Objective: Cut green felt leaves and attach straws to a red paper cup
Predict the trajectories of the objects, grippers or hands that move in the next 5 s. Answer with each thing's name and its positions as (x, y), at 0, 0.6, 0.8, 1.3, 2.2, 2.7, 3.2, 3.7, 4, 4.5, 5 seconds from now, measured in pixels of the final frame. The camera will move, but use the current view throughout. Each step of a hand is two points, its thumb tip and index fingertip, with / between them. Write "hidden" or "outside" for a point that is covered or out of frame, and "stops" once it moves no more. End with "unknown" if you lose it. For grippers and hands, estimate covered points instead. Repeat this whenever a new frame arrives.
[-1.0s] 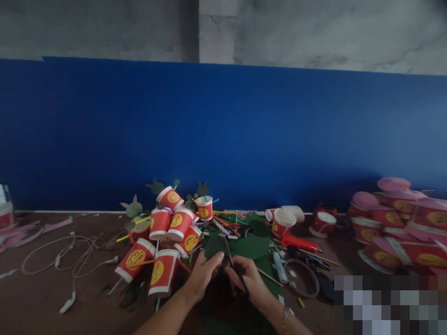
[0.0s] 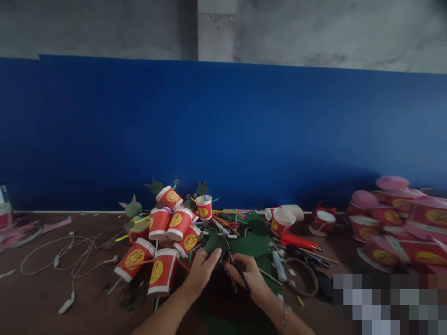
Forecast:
left hand: (221, 248)/(219, 262) (221, 248)/(215, 262) (220, 248)/(213, 263) (217, 244)/(216, 255) (216, 244)/(218, 253) (222, 250)/(217, 265) (221, 250)/(215, 264) (219, 246)/(220, 251) (221, 248)/(221, 260) (222, 249)/(220, 262) (223, 249)/(220, 264)
right hand: (221, 266)/(227, 271) (224, 264)/(230, 248) (225, 264)/(229, 246) (224, 264)/(229, 248) (224, 263)/(229, 250) (224, 265)/(228, 250) (224, 264)/(229, 250) (223, 265)/(228, 251) (222, 268)/(227, 252) stops

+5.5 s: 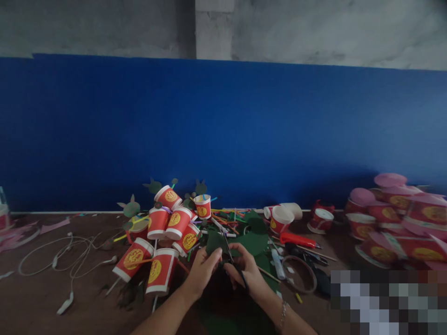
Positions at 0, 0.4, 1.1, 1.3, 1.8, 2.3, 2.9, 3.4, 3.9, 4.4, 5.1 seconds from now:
left hand: (222, 248)/(217, 262) (220, 247)/(216, 261) (219, 247)/(214, 261) (219, 247)/(213, 261) (215, 243)/(214, 255) (218, 245)/(221, 253) (216, 244)/(217, 254) (220, 246)/(221, 258) (222, 249)/(218, 262) (219, 247)/(215, 260) (219, 248)/(213, 261)

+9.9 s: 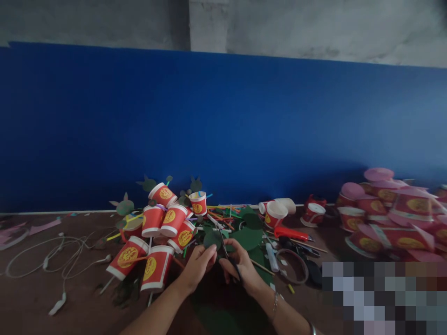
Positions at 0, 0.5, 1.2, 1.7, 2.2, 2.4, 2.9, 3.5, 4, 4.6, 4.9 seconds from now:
left hand: (215, 245)/(211, 261) (216, 245)/(209, 262) (211, 240)/(207, 259) (213, 242)/(204, 260) (213, 242)/(203, 257) (212, 241)/(203, 256) (212, 242)/(203, 255) (211, 242)/(205, 252) (213, 244)/(209, 244) stops
right hand: (218, 259)/(222, 246) (218, 259)/(222, 246) (219, 258)/(222, 247) (219, 259)/(222, 247) (219, 259)/(222, 247) (219, 259)/(222, 248) (219, 259)/(221, 249) (221, 253)/(224, 244) (223, 250)/(225, 248) (219, 257)/(221, 259) (217, 259)/(219, 261)

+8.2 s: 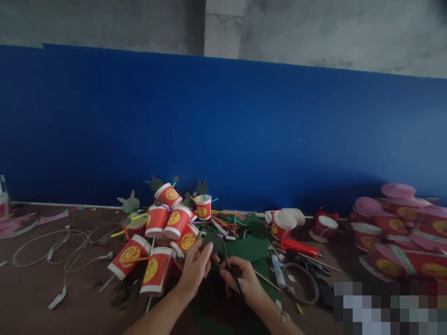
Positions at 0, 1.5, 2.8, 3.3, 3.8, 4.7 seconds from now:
black-handled scissors: (229, 266) (232, 263) (244, 255) (241, 254) (238, 255) (242, 248)
small green felt piece: (214, 246) (215, 246) (216, 280) hidden hidden hidden
large green felt sheet: (249, 248) (249, 248) (249, 248) (241, 245) (239, 241) (242, 235)
left hand: (212, 243)/(214, 252) (213, 242)/(214, 253) (218, 273)/(227, 271) (213, 260)/(223, 261) (210, 266)/(219, 270) (202, 259)/(213, 251)
right hand: (218, 272)/(221, 274) (221, 264)/(222, 266) (233, 249)/(241, 246) (230, 251)/(245, 262) (225, 257)/(237, 256) (237, 245)/(244, 255)

